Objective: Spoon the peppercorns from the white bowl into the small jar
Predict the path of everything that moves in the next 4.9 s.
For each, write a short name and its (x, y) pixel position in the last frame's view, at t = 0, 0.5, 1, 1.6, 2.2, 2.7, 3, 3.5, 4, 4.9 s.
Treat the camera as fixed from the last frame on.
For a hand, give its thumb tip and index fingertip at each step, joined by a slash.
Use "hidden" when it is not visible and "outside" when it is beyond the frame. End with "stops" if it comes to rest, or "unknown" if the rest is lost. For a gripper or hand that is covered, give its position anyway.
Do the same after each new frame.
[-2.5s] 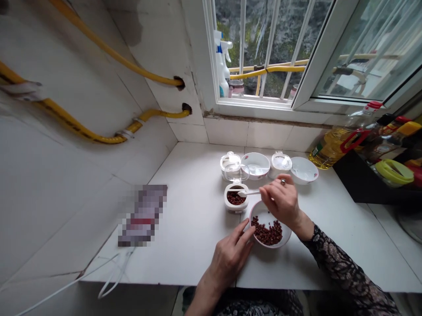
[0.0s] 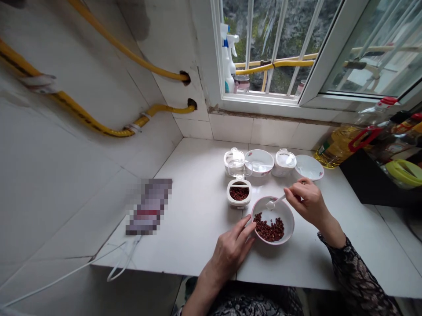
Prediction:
small white plastic spoon: (278, 200) (276, 215) (267, 213) (272, 208) (265, 190) (267, 191) (271, 202) (268, 208) (270, 205) (249, 187)
right hand: (285, 189)/(294, 203) (278, 200)/(291, 214) (271, 200)/(279, 214) (279, 193)/(287, 209) (276, 176)/(279, 193) (280, 180)/(284, 197) (276, 192)/(283, 206) (273, 193)/(283, 208) (277, 188)/(283, 204) (257, 182)/(261, 192)

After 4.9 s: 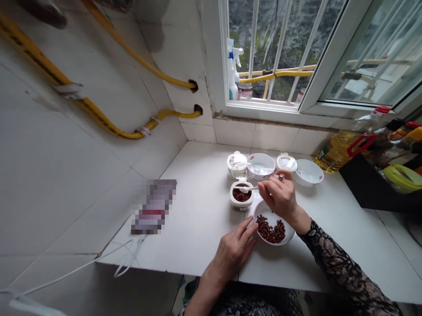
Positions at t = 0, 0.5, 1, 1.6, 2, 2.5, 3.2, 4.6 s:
small white plastic spoon: (252, 188) (278, 201) (268, 213) (273, 204) (269, 209) (272, 206) (257, 190) (273, 205)
right hand: (259, 183)/(263, 193) (281, 189)/(290, 203) (272, 199)/(283, 213) (278, 193)/(285, 207) (275, 195)/(285, 210) (278, 191)/(285, 207) (264, 186)/(266, 195) (280, 191)/(285, 207)

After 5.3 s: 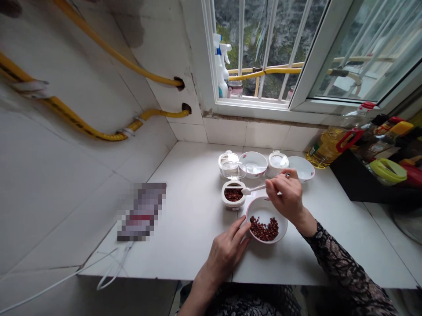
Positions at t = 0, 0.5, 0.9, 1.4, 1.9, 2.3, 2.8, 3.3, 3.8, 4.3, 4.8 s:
small white plastic spoon: (256, 188) (260, 214) (266, 208) (267, 205) (246, 188) (266, 200) (263, 209) (265, 207) (262, 208) (260, 211) (264, 210)
right hand: (266, 182)/(269, 194) (265, 199)/(273, 213) (272, 193)/(279, 209) (273, 190)/(279, 206) (251, 181)/(257, 192) (274, 188)/(280, 202) (268, 195)/(277, 211) (270, 194)/(278, 208) (267, 196)/(274, 210) (265, 197)/(273, 211) (268, 195)/(276, 211)

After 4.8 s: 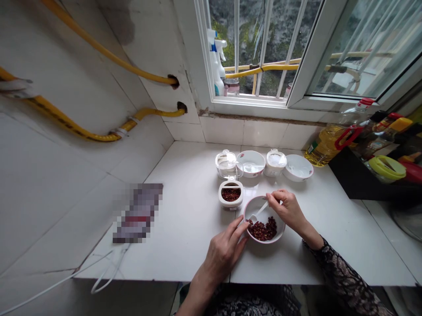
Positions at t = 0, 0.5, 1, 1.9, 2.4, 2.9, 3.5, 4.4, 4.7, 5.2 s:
small white plastic spoon: (262, 209) (263, 203) (241, 189) (262, 212) (265, 209) (260, 195) (264, 198) (263, 208) (265, 205) (262, 210)
right hand: (266, 194)/(274, 210) (269, 187)/(275, 204) (246, 183)/(252, 194) (267, 198)/(277, 214) (271, 194)/(277, 209) (268, 180)/(274, 196) (271, 187)/(276, 201) (267, 192)/(273, 208) (268, 192)/(275, 207) (266, 195)/(275, 211)

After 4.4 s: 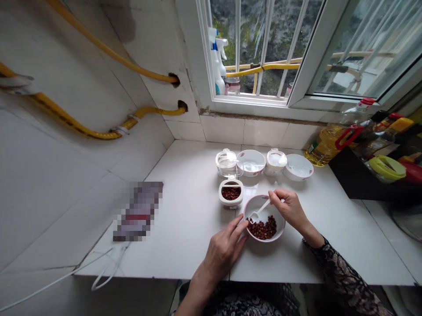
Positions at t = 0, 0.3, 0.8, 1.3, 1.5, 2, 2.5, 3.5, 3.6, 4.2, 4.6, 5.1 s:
small white plastic spoon: (263, 207) (265, 204) (262, 209) (263, 199) (254, 183) (264, 196) (260, 209) (255, 184) (248, 181) (266, 199) (266, 204) (264, 210)
right hand: (267, 191)/(273, 207) (268, 191)/(275, 206) (266, 194)/(275, 210) (271, 183)/(275, 200) (265, 173)/(269, 189) (272, 186)/(277, 200) (265, 196)/(274, 211) (266, 172)/(269, 189) (258, 173)/(261, 187) (271, 192)/(273, 201) (270, 198)/(276, 206) (269, 196)/(278, 212)

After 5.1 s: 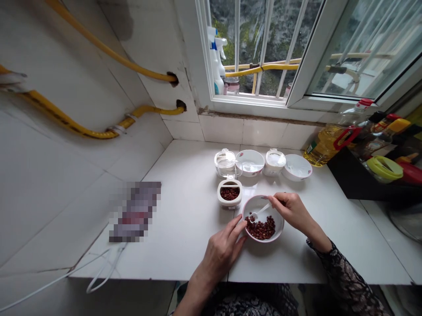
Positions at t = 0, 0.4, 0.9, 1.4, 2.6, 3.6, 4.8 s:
small white plastic spoon: (262, 210) (262, 209) (264, 203) (240, 193) (264, 202) (266, 208) (245, 189)
right hand: (268, 196)/(277, 212) (268, 196)/(277, 210) (271, 190)/(277, 205) (245, 193)/(252, 200) (269, 194)/(279, 209) (272, 195)/(280, 212) (254, 189)/(257, 197)

